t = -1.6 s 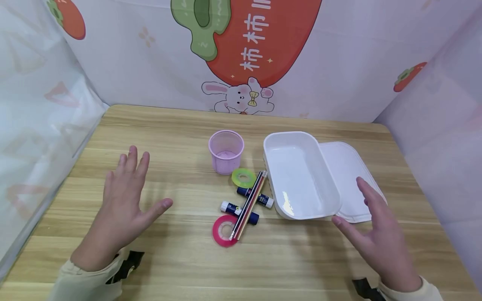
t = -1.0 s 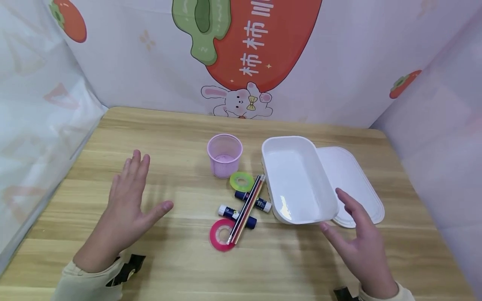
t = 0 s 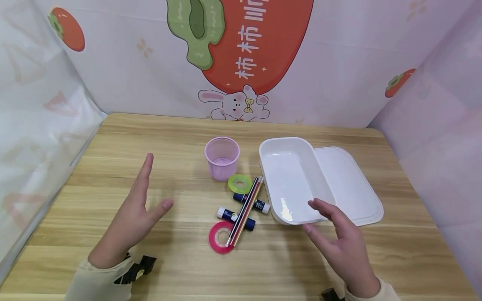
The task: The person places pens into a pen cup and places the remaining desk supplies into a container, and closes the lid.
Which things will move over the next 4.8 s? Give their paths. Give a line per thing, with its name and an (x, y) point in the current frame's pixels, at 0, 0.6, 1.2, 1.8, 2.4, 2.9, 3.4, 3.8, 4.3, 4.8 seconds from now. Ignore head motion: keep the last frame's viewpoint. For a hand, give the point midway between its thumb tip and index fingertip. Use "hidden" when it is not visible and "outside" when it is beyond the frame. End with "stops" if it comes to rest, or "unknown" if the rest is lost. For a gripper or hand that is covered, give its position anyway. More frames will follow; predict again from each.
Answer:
left hand: (161, 179) (164, 174) (175, 170) (186, 165) (197, 161) (207, 159) (212, 155) (216, 154) stops
right hand: (311, 217) (298, 221) (284, 228) (260, 236) (245, 241) (244, 238) (241, 238) (238, 238) stops

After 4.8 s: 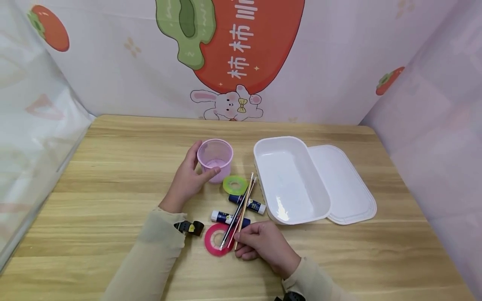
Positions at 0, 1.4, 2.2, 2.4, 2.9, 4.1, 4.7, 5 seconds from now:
yellow pencil: (244, 212) (248, 200) (252, 185) (251, 180) (250, 167) (244, 138) (236, 141) (236, 142)
right hand: (234, 240) (238, 233) (235, 213) (236, 209) (236, 192) (227, 157) (225, 160) (223, 160)

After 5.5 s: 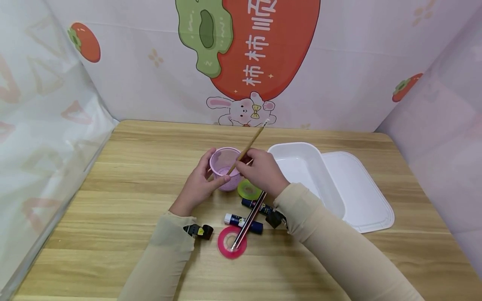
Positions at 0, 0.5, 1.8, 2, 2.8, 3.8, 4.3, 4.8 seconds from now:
yellow pencil: (247, 148) (238, 164) (242, 163) stops
right hand: (235, 164) (235, 163) (249, 184) (249, 189) (248, 208) (250, 221) stops

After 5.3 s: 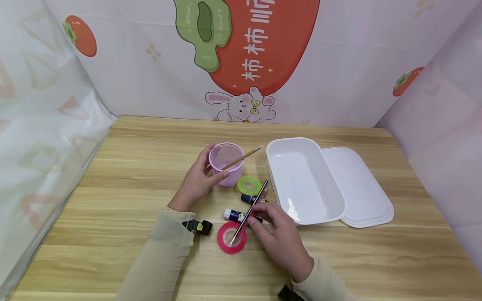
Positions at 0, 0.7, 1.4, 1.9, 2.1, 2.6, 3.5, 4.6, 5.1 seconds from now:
red pencil: (252, 215) (255, 218) (255, 218) (256, 217) (255, 217) (256, 214) (259, 202) (264, 181) (264, 174)
right hand: (250, 216) (250, 220) (251, 221) (254, 217) (253, 214) (252, 213) (257, 205) (260, 185) (259, 178)

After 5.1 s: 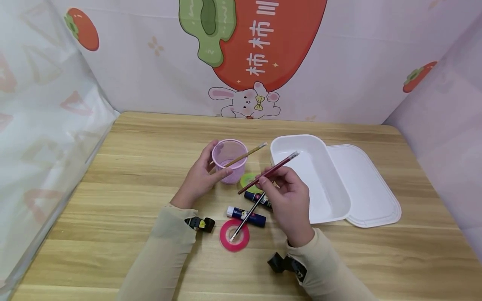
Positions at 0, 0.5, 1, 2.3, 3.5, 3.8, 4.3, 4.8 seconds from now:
red pencil: (268, 173) (266, 159) (266, 150) (252, 153) (244, 161) (244, 160) (244, 159) (245, 155)
right hand: (263, 176) (261, 161) (261, 151) (245, 158) (245, 162) (247, 162) (252, 163) (251, 175)

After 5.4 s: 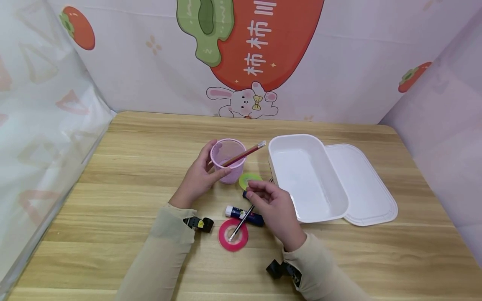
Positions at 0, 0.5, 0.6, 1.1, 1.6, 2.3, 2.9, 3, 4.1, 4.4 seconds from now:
right hand: (247, 190) (247, 197) (247, 198) (248, 204) (247, 208) (248, 207) (250, 206) (250, 206) (249, 203) (249, 201)

